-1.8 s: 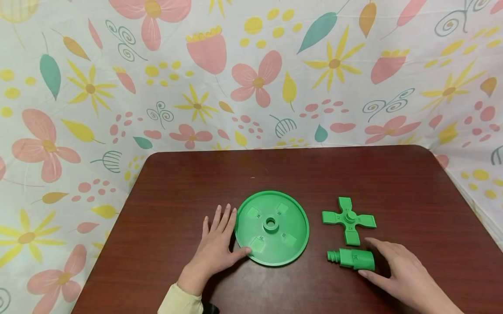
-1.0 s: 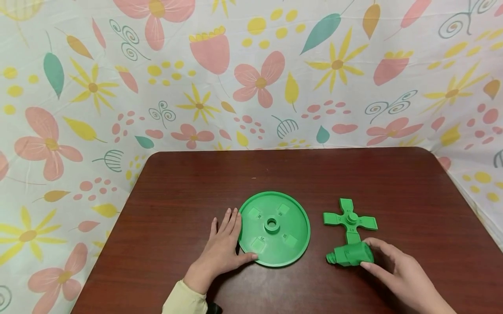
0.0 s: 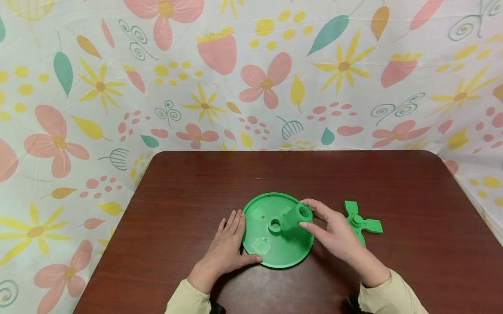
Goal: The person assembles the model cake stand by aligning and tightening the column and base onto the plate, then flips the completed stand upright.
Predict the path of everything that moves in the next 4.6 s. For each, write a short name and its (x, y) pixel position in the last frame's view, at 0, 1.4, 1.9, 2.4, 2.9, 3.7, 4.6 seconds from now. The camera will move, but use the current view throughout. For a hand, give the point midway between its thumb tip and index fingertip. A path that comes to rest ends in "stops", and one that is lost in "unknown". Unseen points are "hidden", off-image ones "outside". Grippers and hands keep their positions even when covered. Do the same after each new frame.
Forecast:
green threaded column: (296, 217) (276, 221) stops
right hand: (308, 214) (284, 216) (282, 213) stops

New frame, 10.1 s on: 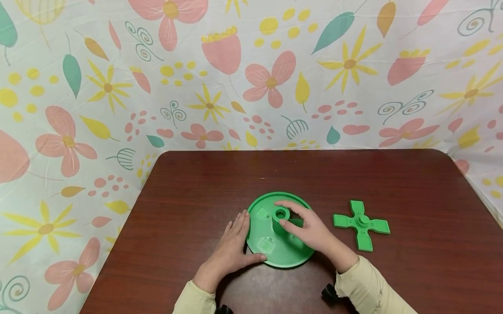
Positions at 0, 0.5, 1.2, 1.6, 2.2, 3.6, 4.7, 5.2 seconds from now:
right hand: (285, 212) (285, 214) (286, 213) (286, 214) (287, 210) (286, 214) (387, 221) (390, 229)

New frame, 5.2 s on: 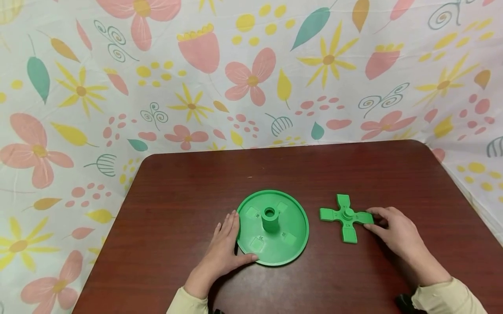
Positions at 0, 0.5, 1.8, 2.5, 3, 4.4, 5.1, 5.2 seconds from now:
green cross-shaped base: (347, 216) (346, 214) (279, 207) (266, 207) (267, 207) stops
right hand: (374, 220) (376, 216) (286, 206) (262, 231) (286, 187) (302, 197) (304, 210) (304, 215)

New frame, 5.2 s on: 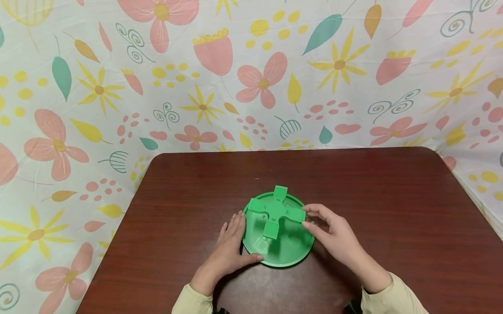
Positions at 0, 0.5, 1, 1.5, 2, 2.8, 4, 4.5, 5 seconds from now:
right hand: (311, 217) (302, 229) (304, 196) (304, 196) (310, 217) (303, 194) (301, 226) (310, 211) (301, 195)

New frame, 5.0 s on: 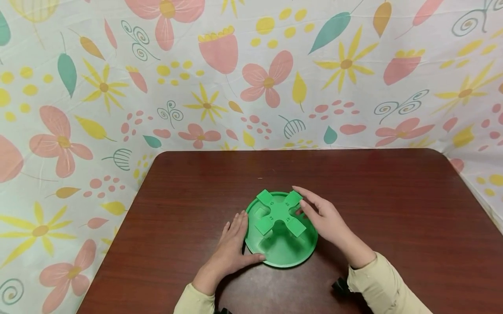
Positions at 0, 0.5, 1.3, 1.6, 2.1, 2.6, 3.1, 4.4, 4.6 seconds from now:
right hand: (305, 196) (313, 209) (297, 233) (302, 227) (311, 201) (313, 209) (313, 211) (318, 235) (318, 235)

